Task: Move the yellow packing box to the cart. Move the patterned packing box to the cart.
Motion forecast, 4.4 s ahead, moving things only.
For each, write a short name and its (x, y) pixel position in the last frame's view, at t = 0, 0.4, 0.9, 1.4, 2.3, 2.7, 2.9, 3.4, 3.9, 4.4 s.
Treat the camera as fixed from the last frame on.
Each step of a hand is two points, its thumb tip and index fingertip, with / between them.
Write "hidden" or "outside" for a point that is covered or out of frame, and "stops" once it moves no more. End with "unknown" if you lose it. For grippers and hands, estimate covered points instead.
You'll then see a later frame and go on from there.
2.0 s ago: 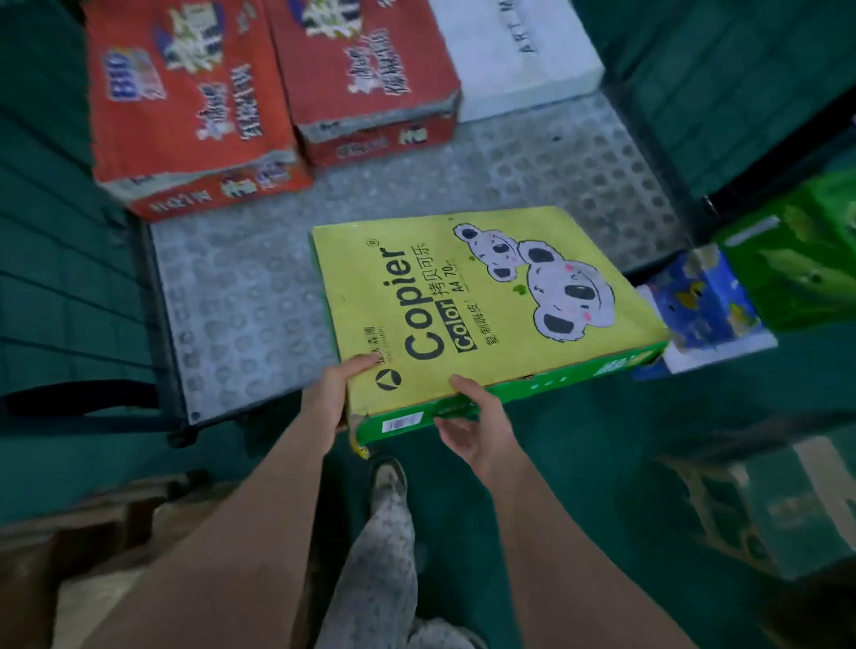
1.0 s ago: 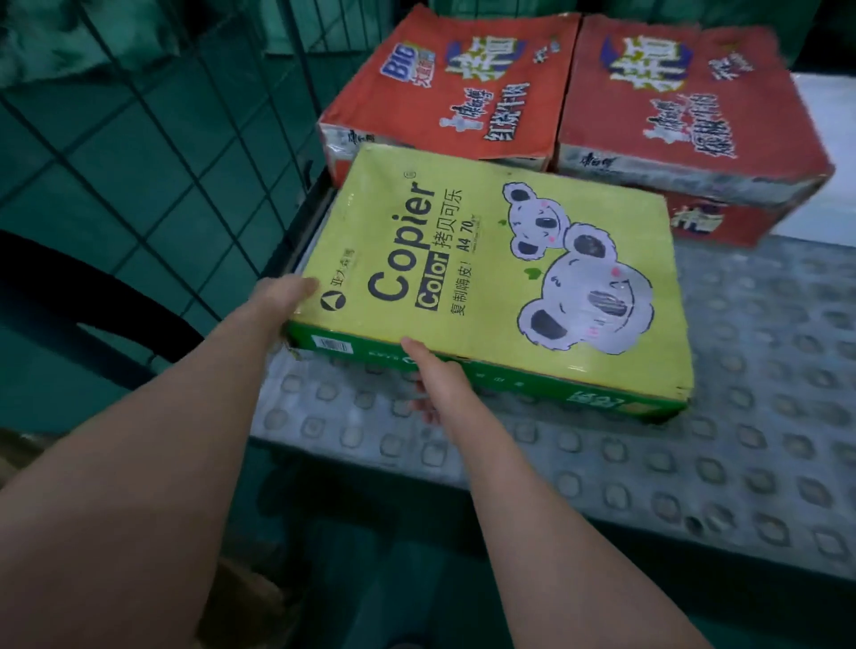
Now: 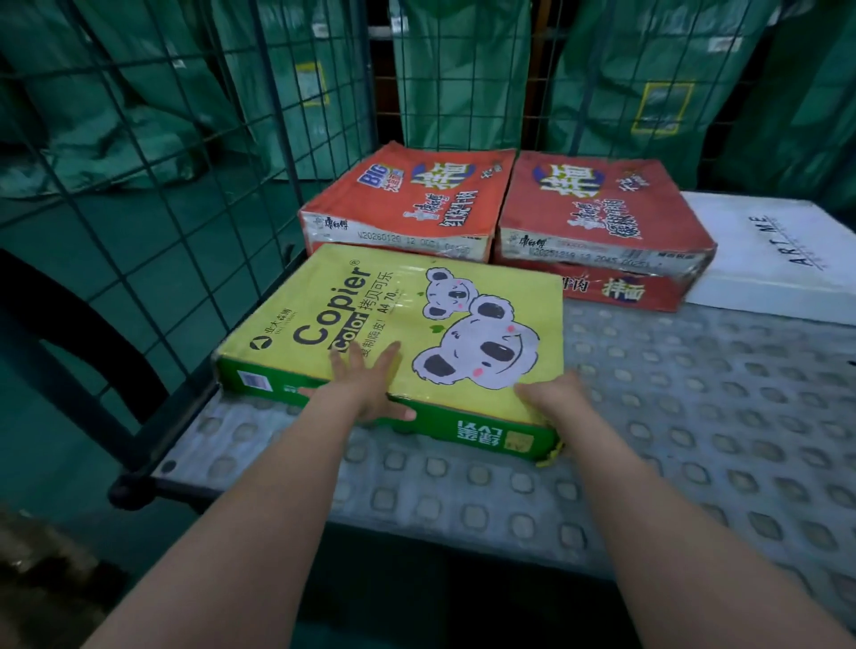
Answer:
yellow koala Copier paper box: (404, 340) (390, 325) (386, 319) (426, 261) stops
left hand: (412, 413)/(394, 337) (402, 389)/(399, 334) (420, 391)/(408, 335) (674, 388)/(681, 381) unknown
right hand: (517, 386)/(554, 382) (512, 368)/(529, 357) (508, 357)/(530, 350) (727, 415)/(712, 420) unknown

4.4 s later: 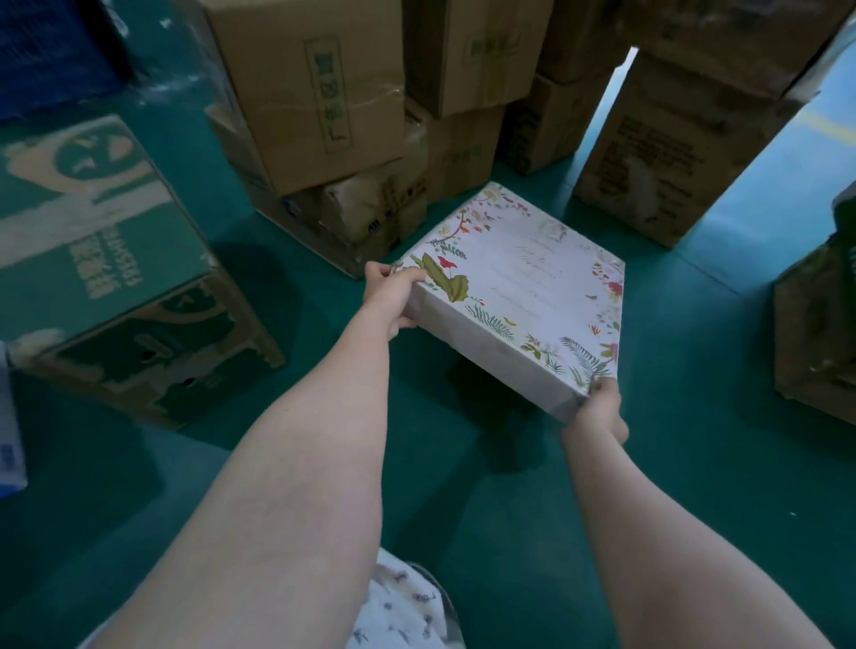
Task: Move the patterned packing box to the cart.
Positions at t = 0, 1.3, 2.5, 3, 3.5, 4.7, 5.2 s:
white floral patterned box: (522, 292) hidden hidden hidden hidden outside outside

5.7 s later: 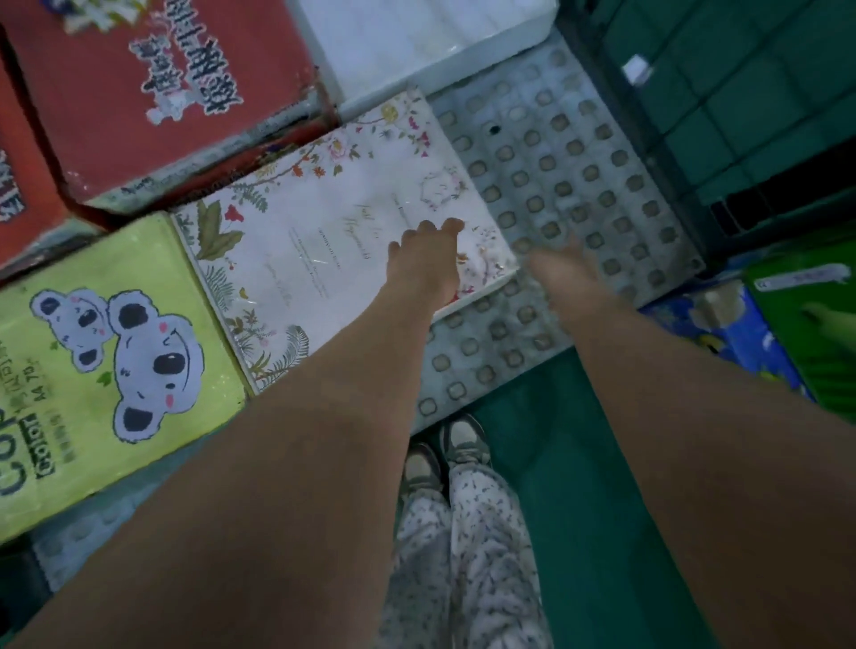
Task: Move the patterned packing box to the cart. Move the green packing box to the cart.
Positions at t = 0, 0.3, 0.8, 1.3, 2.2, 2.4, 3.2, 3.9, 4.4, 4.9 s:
white floral patterned box: (341, 234) (390, 252) stops
green Freshfruit carton: outside outside outside outside outside (845, 631) (690, 497) (637, 139) (570, 113) (534, 97)
left hand: (431, 266)/(454, 212) (585, 307)/(605, 262) (834, 511)/(844, 474) outside/(850, 582) outside outside outside (799, 256)/(740, 293) (671, 259)/(650, 251) (616, 229)/(593, 214)
right hand: (538, 254)/(560, 242) (660, 321)/(694, 305) outside outside outside outside outside outside (817, 179)/(844, 139) (762, 162)/(775, 140)

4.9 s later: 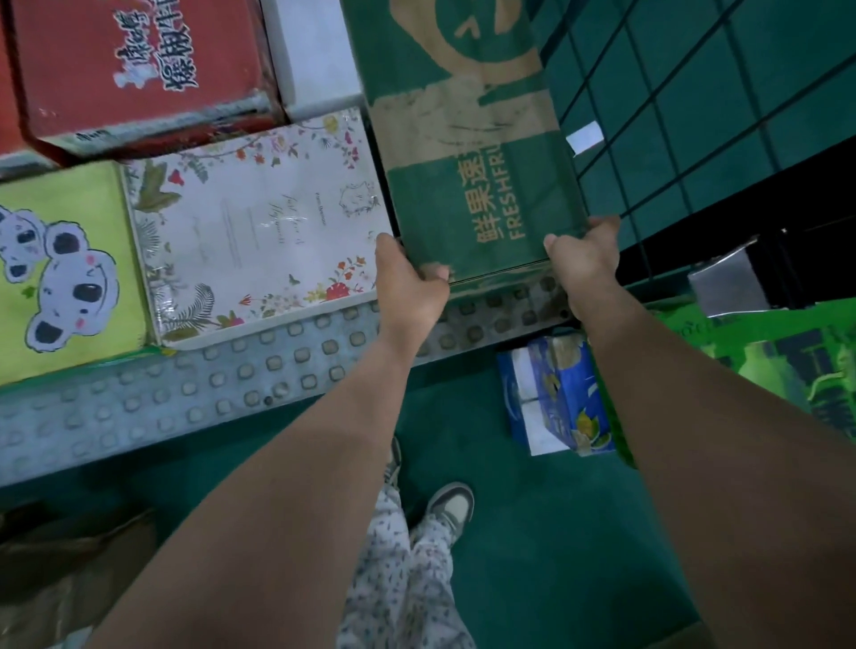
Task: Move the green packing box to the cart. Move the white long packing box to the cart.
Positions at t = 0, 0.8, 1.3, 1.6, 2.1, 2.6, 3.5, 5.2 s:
left hand: (433, 266)/(412, 250) (421, 255)/(401, 243) (400, 384)/(409, 382) (525, 551)/(536, 581) outside unknown
right hand: (558, 242)/(580, 227) (554, 247)/(589, 224) (509, 462)/(493, 447) outside outside unknown

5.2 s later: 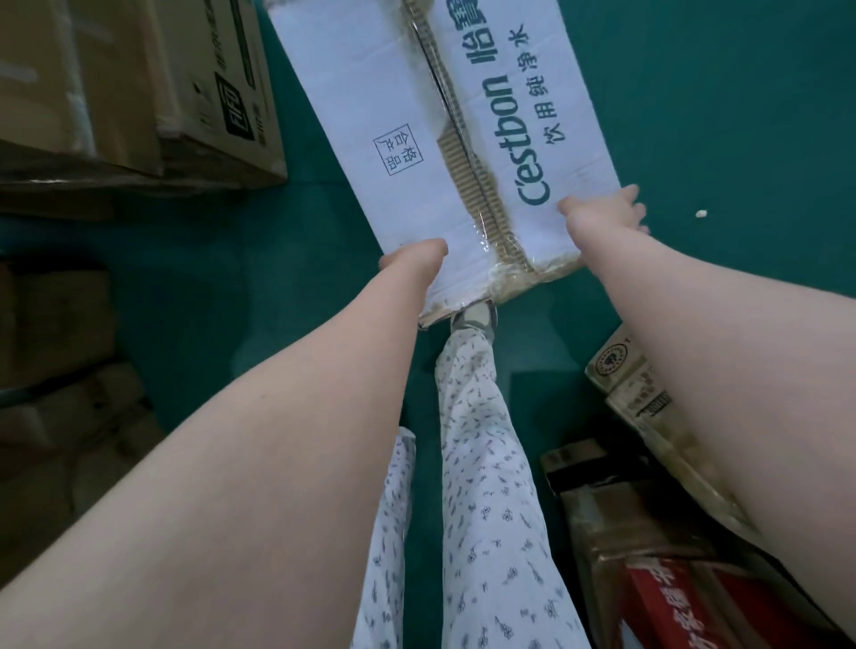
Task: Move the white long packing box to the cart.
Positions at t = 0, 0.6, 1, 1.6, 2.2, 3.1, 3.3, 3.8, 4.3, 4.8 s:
white C'estbon water carton: (448, 134) outside outside hidden hidden hidden hidden hidden outside outside
left hand: (439, 247)/(405, 267) (485, 27)/(381, 31) unknown
right hand: (571, 198)/(636, 190) outside unknown

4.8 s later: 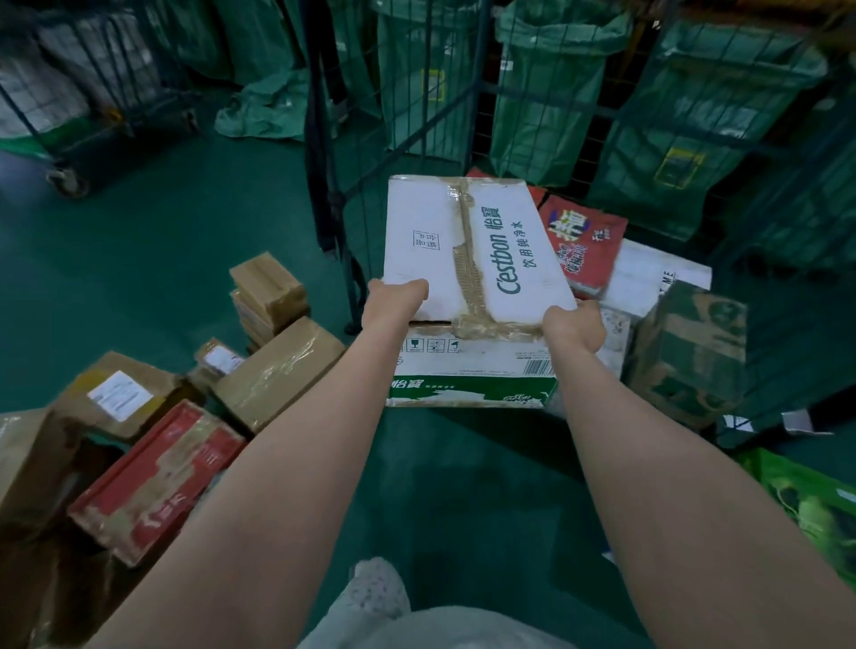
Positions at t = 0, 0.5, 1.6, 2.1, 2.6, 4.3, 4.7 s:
white C'estbon water carton: (471, 284) (487, 193) (514, 151) (505, 170) (508, 169) (505, 153) (504, 141)
left hand: (417, 294)/(379, 284) (451, 188)/(423, 190) (489, 147)/(484, 149) (487, 168)/(478, 149) (473, 187)/(452, 192) (485, 158)/(486, 161) (485, 143)/(485, 148)
right hand: (563, 317)/(578, 307) (552, 219)/(567, 219) (549, 177)/(563, 184) (513, 208)/(523, 217) (477, 194)/(470, 193) unknown

